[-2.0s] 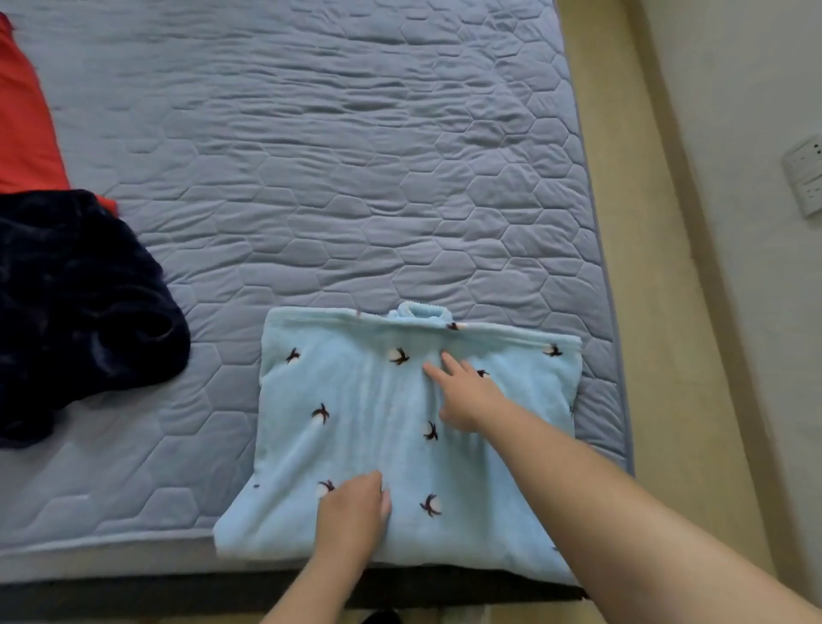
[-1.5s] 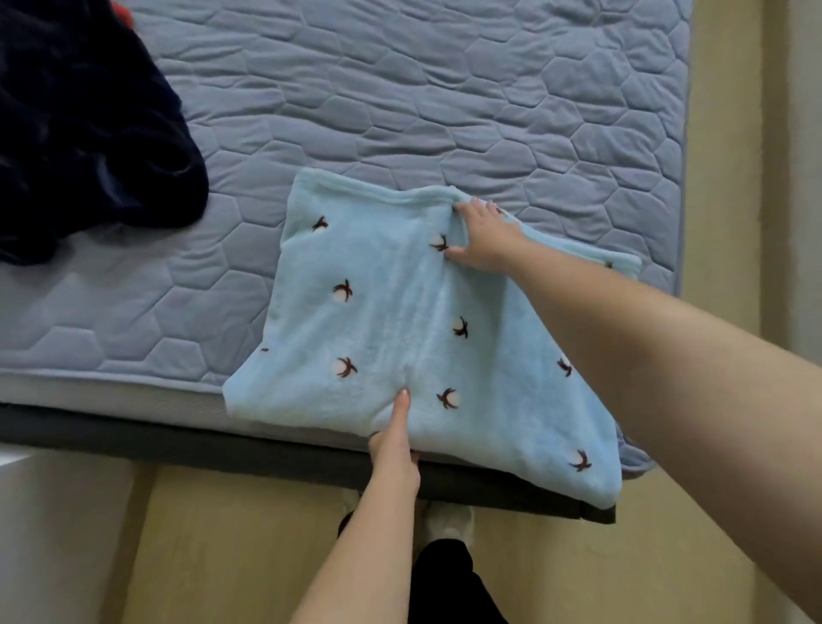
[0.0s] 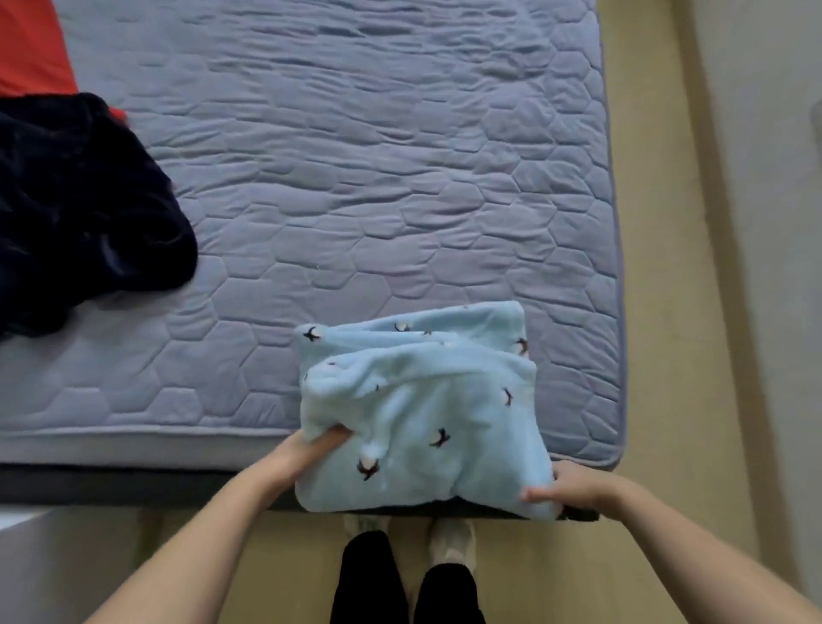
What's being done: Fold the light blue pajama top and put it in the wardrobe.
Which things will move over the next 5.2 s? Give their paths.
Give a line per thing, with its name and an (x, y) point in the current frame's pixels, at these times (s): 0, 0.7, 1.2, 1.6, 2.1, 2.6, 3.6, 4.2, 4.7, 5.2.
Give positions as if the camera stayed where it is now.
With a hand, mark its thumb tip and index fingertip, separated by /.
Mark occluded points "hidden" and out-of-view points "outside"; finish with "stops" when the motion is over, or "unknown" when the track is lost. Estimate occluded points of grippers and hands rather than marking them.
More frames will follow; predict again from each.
light blue patterned pajama top: (421, 414) (412, 385) (411, 385) (412, 383) (412, 388) (418, 389) hidden hidden hidden hidden
left hand: (360, 418)/(357, 424) (312, 353)/(277, 329) (367, 368)/(346, 327) (374, 368)/(350, 321) (367, 443)/(329, 362) (338, 362)/(336, 380) unknown
right hand: (521, 499)/(515, 479) (503, 359)/(527, 314) (427, 356)/(431, 319) (466, 364)/(475, 317) (476, 447)/(491, 374) (487, 366)/(491, 364) unknown

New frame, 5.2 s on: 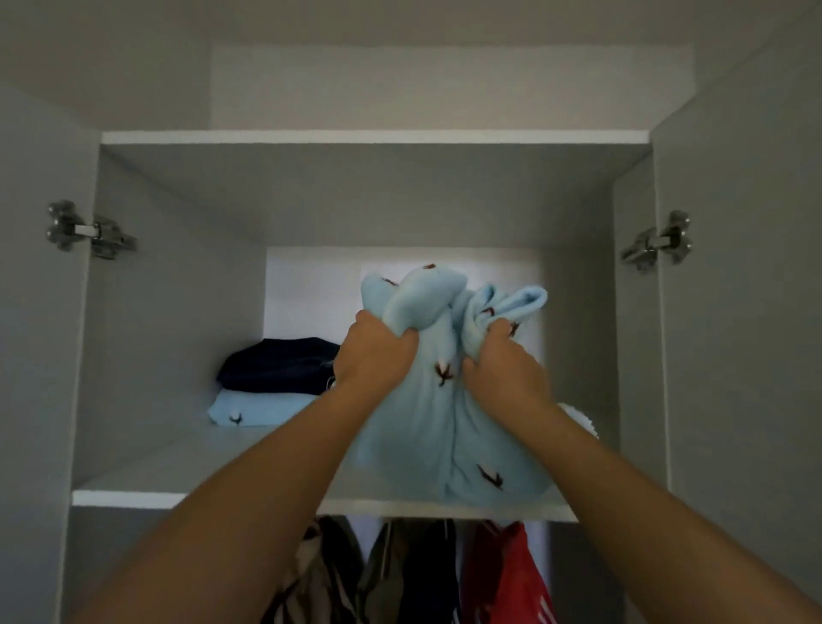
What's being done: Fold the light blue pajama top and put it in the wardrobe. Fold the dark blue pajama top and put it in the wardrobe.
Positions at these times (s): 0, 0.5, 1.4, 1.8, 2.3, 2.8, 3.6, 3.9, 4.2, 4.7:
light blue patterned pajama top: (443, 392) (419, 373) (416, 411) (414, 419) (406, 404) (405, 390) (412, 401) (379, 370) (379, 370) hidden
left hand: (410, 324)/(378, 325) (360, 341)/(345, 346) (393, 376)/(388, 373) (393, 382)/(387, 378) (399, 370)/(392, 372) (383, 420)/(396, 381) (378, 368)/(375, 371) (439, 371)/(431, 376) (729, 447)/(729, 428) unknown
right hand: (466, 348)/(486, 331) (481, 362)/(489, 366) (476, 397)/(478, 394) (421, 389)/(428, 384) (423, 377)/(427, 379) (421, 419)/(415, 385) (437, 388)/(445, 388) (473, 379)/(475, 368) outside unknown

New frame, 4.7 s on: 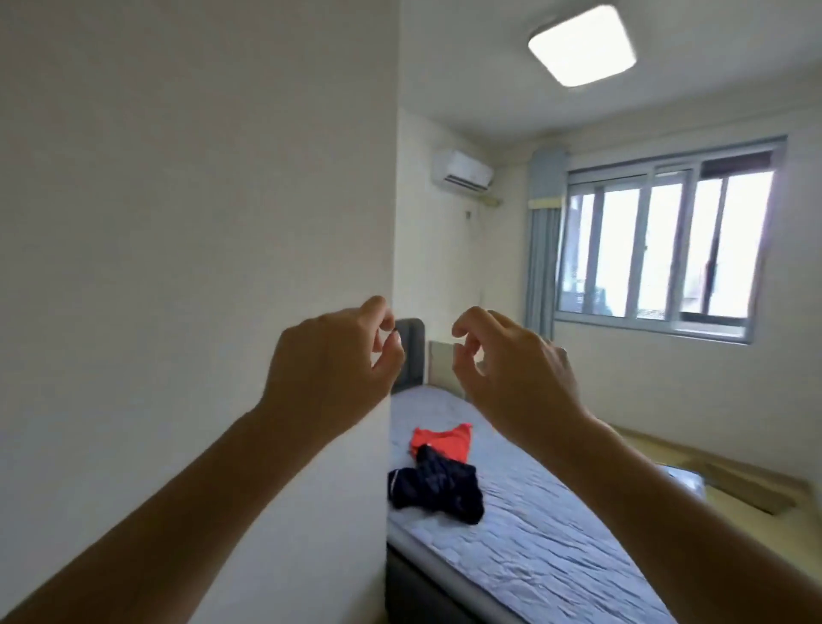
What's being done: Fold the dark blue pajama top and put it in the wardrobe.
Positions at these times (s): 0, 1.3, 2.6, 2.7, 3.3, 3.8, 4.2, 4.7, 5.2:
dark blue velvet pajama top: (439, 486) (439, 486) (434, 503) (434, 508) (466, 453) (552, 385) (592, 366) (575, 370) (573, 361)
left hand: (400, 330)/(391, 332) (567, 334)/(566, 337) (441, 492)/(438, 473) (430, 491)/(435, 483) (453, 407)/(456, 410) (534, 322)/(541, 318) (553, 297)/(558, 300) (561, 297)/(560, 292) (542, 273)/(553, 275)
right hand: (462, 342)/(462, 337) (594, 330)/(594, 330) (466, 492)/(472, 479) (466, 502)/(474, 492) (493, 386)/(490, 383) (556, 298)/(544, 296) (609, 283)/(598, 283) (631, 312)/(632, 307) (612, 299)/(613, 298)

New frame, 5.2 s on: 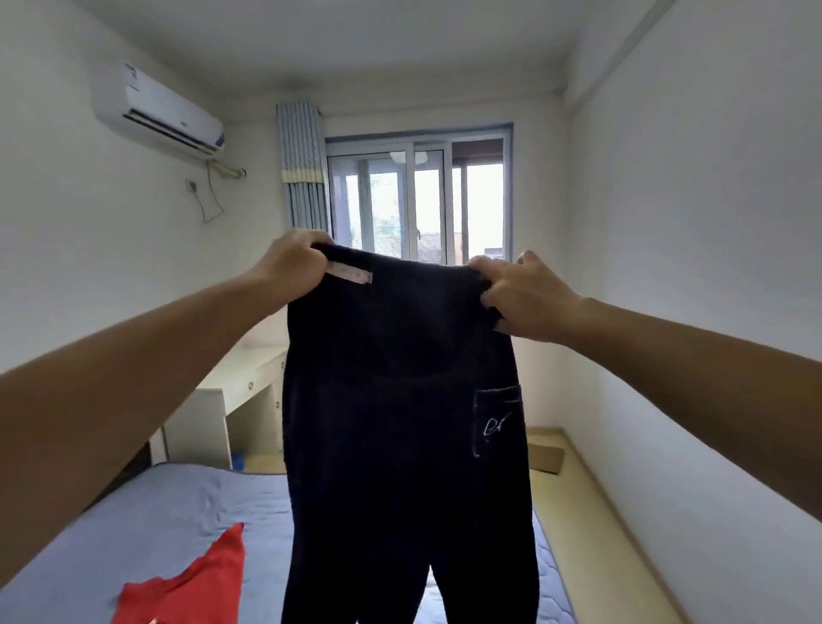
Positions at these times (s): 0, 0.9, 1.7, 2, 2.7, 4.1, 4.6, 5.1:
dark blue velvet pajama top: (405, 444) (405, 519) (422, 557) (408, 533) (398, 580) (389, 611) (392, 601) (388, 616)
left hand: (311, 263)/(343, 265) (290, 301)/(302, 313) (322, 345)/(324, 357) (300, 319)/(308, 313) (268, 366)/(266, 357) (317, 412)/(313, 411) (277, 350)/(291, 350) (294, 451)/(275, 420)
right hand: (488, 314)/(486, 311) (533, 313)/(517, 312) (571, 349)/(556, 356) (550, 323)/(536, 332) (532, 403)/(519, 401) (469, 385)/(443, 381) (522, 418)/(509, 424) (535, 402)/(528, 385)

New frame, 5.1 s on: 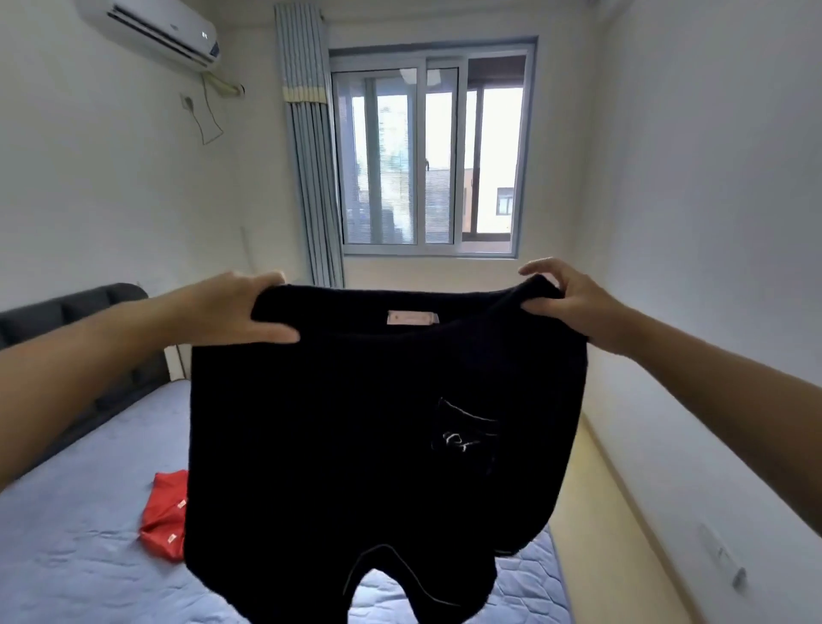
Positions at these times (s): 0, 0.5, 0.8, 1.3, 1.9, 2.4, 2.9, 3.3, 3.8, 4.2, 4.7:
dark blue velvet pajama top: (372, 444) (407, 498) (414, 521) outside outside outside outside (359, 623) (339, 618) (325, 603) (332, 609)
left hand: (297, 335)/(280, 311) (292, 370)/(304, 365) (374, 416)/(367, 389) outside outside outside outside (131, 615)/(117, 605) (177, 582)/(155, 577) outside (146, 578)/(119, 581)
right hand: (518, 306)/(513, 290) (515, 355)/(514, 361) (455, 402)/(453, 380) outside outside outside outside outside/(279, 607) outside/(282, 599) (274, 602)/(284, 587) (262, 616)/(282, 585)

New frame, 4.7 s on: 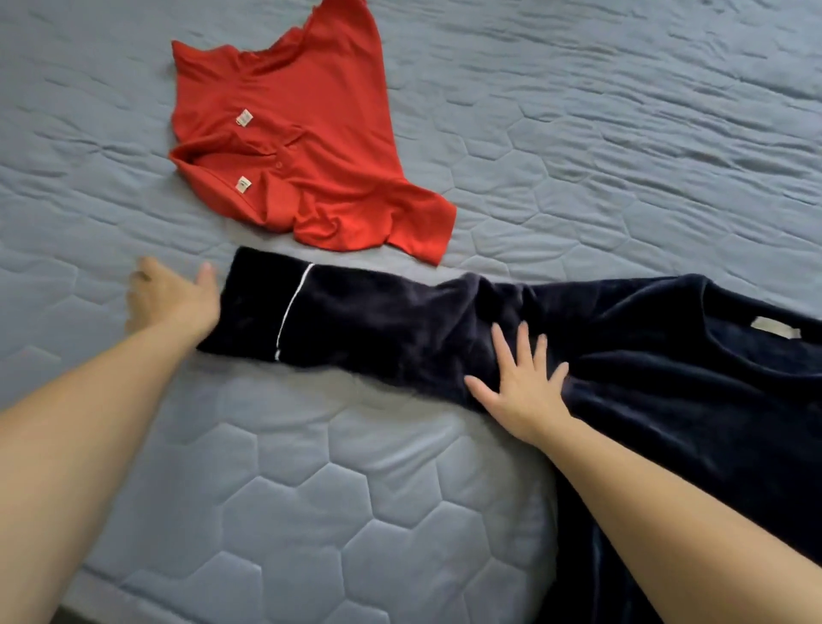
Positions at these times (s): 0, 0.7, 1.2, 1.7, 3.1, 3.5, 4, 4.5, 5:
dark blue velvet pajama top: (706, 457) outside outside outside outside outside outside outside outside
left hand: (207, 267)/(149, 262) outside outside outside outside outside outside outside outside
right hand: (468, 377)/(495, 325) outside outside outside outside outside outside outside outside

